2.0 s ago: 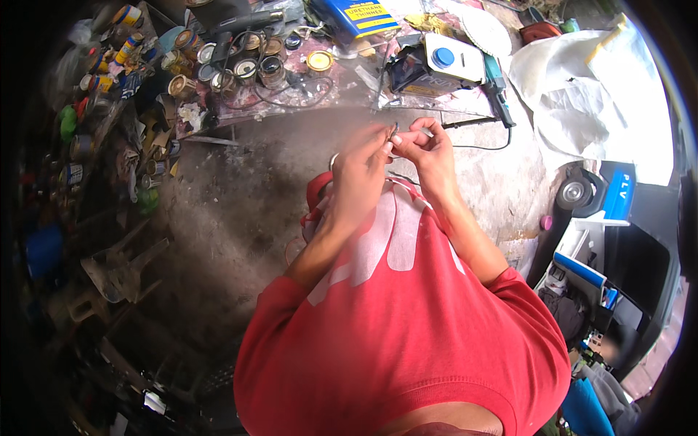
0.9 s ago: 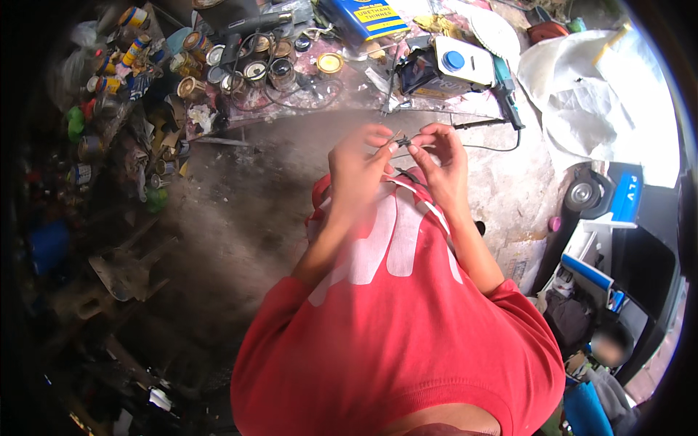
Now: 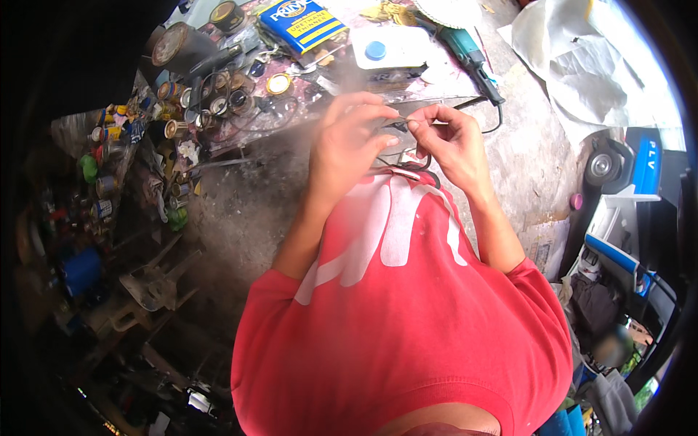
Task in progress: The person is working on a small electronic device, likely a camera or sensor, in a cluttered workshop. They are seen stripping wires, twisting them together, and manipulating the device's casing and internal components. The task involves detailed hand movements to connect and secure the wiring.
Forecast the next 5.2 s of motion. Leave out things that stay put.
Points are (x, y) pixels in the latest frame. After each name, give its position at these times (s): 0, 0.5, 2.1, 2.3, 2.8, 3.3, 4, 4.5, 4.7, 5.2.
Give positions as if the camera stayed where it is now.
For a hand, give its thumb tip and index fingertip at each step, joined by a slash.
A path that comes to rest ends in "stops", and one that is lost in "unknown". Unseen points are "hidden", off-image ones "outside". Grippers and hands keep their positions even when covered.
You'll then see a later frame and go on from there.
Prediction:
black electrical cord with stripped wire ends: (400, 128) (472, 120) (469, 133) (481, 133) (503, 148) (499, 165) (498, 166) (507, 159) (510, 154) (524, 159)
left hand: (391, 137)/(390, 112) (460, 117)/(465, 112) (444, 103)/(447, 108) (469, 125)/(476, 116) (493, 143)/(502, 139) (459, 130)/(461, 127) (490, 160)/(498, 156) (471, 132)/(469, 125) (495, 164)/(497, 145) (516, 156)/(520, 152)
right hand: (412, 127)/(411, 125) (482, 121)/(475, 125) (484, 132)/(477, 137) (489, 130)/(485, 146) (512, 152)/(501, 156) (515, 166)/(513, 160) (509, 167)/(509, 163) (518, 162)/(519, 157) (523, 156)/(523, 152) (530, 167)/(530, 158)

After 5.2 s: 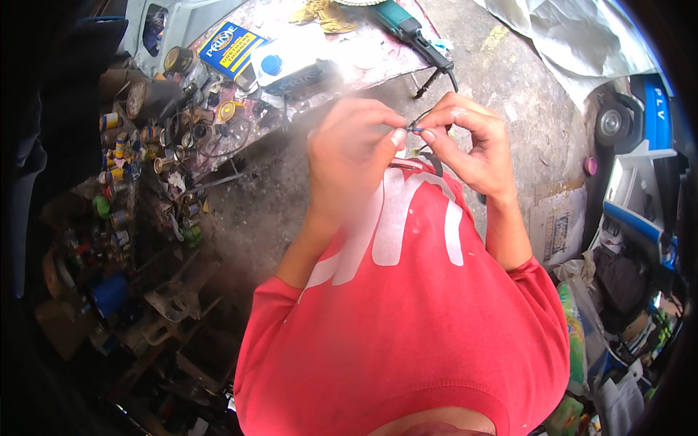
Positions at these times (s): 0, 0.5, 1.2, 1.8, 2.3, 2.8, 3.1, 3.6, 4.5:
black electrical cord with stripped wire ends: (412, 129) (403, 134) (396, 145) (401, 165) (398, 161) (396, 168) (400, 170) (400, 179) (396, 144)
left hand: (395, 129)/(397, 123) (387, 129)/(383, 129) (385, 157)/(369, 90) (389, 161)/(400, 111) (371, 157)/(360, 95) (381, 169)/(388, 112) (385, 172)/(401, 113) (380, 165)/(386, 95) (378, 131)/(355, 74)
right hand: (432, 136)/(424, 125) (421, 138)/(416, 133) (420, 139)/(416, 135) (424, 168)/(417, 159) (415, 170)/(411, 152) (421, 172)/(417, 162) (426, 175)/(418, 172) (424, 169)/(416, 166) (409, 158)/(407, 137)

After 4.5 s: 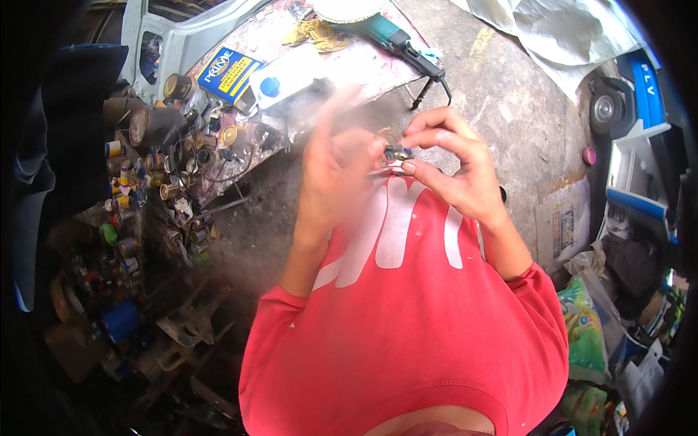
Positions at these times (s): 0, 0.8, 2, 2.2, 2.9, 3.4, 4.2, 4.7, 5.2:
black electrical cord with stripped wire ends: (398, 153) (398, 149) (396, 150) (398, 148) (399, 148) (397, 157) (403, 145) (410, 152) (408, 169)
left hand: (380, 141)/(353, 88) (384, 132)/(367, 100) (378, 133)/(368, 96) (384, 135)/(375, 100) (389, 145)/(373, 107) (393, 146)/(378, 118) (406, 148)/(408, 129) (411, 163)/(415, 145) (407, 160)/(411, 158)
right hand: (412, 165)/(408, 145) (411, 170)/(398, 152) (426, 128)/(407, 126) (411, 159)/(402, 141) (404, 140)/(404, 143) (405, 152)/(405, 122) (419, 138)/(423, 131) (423, 144)/(429, 137) (417, 161)/(421, 153)

